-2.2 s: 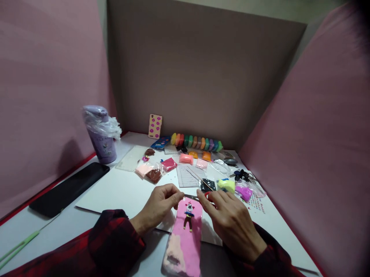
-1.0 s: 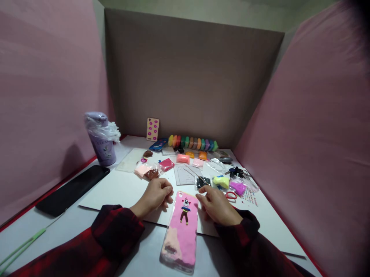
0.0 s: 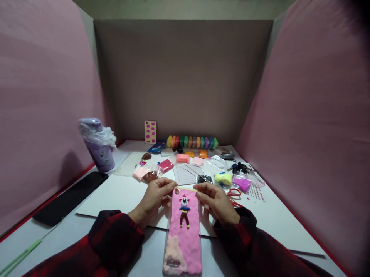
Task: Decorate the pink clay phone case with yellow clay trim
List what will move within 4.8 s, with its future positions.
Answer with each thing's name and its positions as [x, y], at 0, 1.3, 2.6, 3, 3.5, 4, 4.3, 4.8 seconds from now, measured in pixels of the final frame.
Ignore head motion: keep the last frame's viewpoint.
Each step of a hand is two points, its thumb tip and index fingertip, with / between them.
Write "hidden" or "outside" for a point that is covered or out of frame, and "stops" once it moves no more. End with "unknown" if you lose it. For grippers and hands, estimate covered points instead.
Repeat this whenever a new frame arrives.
pink clay phone case with cartoon figure: [184, 229] [186, 236] [185, 233] [186, 232] [190, 229] [190, 229] [191, 229] [195, 228]
left hand: [178, 183]/[175, 187] [179, 188]/[178, 191] [175, 182]/[175, 187] [176, 183]/[176, 187] [173, 180]/[176, 188] [175, 184]/[176, 191] [174, 190]/[176, 186] [177, 185]/[180, 195]
right hand: [194, 192]/[194, 189] [194, 197]/[192, 190] [196, 196]/[193, 188] [196, 195]/[194, 186] [199, 193]/[197, 186] [199, 193]/[197, 185] stops

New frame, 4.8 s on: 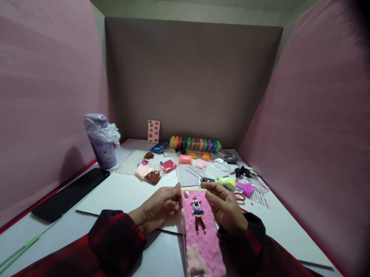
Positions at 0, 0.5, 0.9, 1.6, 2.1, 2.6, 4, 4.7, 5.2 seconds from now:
pink clay phone case with cartoon figure: [201, 232] [195, 232] [193, 231] [187, 233] [187, 236] stops
red-handled scissors: [238, 199] [238, 199] [234, 203] [237, 195] [204, 203] [202, 201] [201, 202] stops
left hand: [183, 185]/[185, 196] [187, 193]/[186, 198] [185, 191]/[183, 199] [185, 191]/[186, 197] [187, 194]/[190, 198] stops
right hand: [206, 192]/[204, 185] [210, 185]/[209, 180] [243, 202]/[237, 201] [242, 198]/[234, 192] [213, 206]/[204, 198] [212, 205]/[203, 198] [211, 206]/[205, 200] stops

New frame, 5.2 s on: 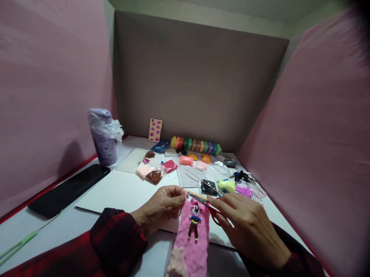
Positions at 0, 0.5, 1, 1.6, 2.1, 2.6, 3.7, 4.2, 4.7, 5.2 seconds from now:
red-handled scissors: [207, 203] [206, 204] [206, 204] [206, 204] [206, 205] [205, 207] [208, 201] [202, 203] [226, 198] [238, 203]
left hand: [189, 197]/[183, 199] [189, 198]/[182, 200] [188, 198]/[183, 200] [188, 197]/[183, 200] [188, 199]/[183, 201] [188, 200]/[182, 201] [188, 198]/[183, 202] [187, 190]/[184, 199] [176, 185]/[177, 191] [176, 189]/[176, 186]
right hand: [215, 208]/[208, 203] [216, 208]/[209, 204] [214, 207]/[209, 205] [216, 209]/[208, 204] [216, 211]/[207, 205] [216, 210]/[207, 205] [217, 203]/[209, 196] [211, 204]/[202, 198] [238, 202]/[231, 199] [251, 205]/[242, 205]

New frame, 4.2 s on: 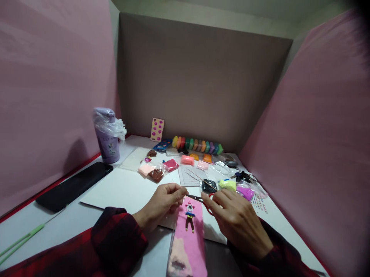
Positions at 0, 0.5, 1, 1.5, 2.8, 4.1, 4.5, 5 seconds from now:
pink clay phone case with cartoon figure: [188, 235] [188, 235] [188, 235] [188, 235] [189, 235] [203, 232] stops
red-handled scissors: [203, 201] [227, 197] [239, 202] [246, 207] stops
thin yellow clay strip: hidden hidden hidden hidden [193, 193] [201, 188] stops
left hand: [188, 188]/[185, 197] [177, 183]/[178, 189] [177, 187]/[177, 184] [178, 183]/[178, 188] [194, 190]/[180, 195] [190, 185]/[183, 195] stops
right hand: [212, 203]/[202, 196] [239, 201]/[232, 198] [252, 204]/[243, 204] [210, 199]/[205, 201] [200, 200]/[196, 198] [208, 196]/[204, 189] stops

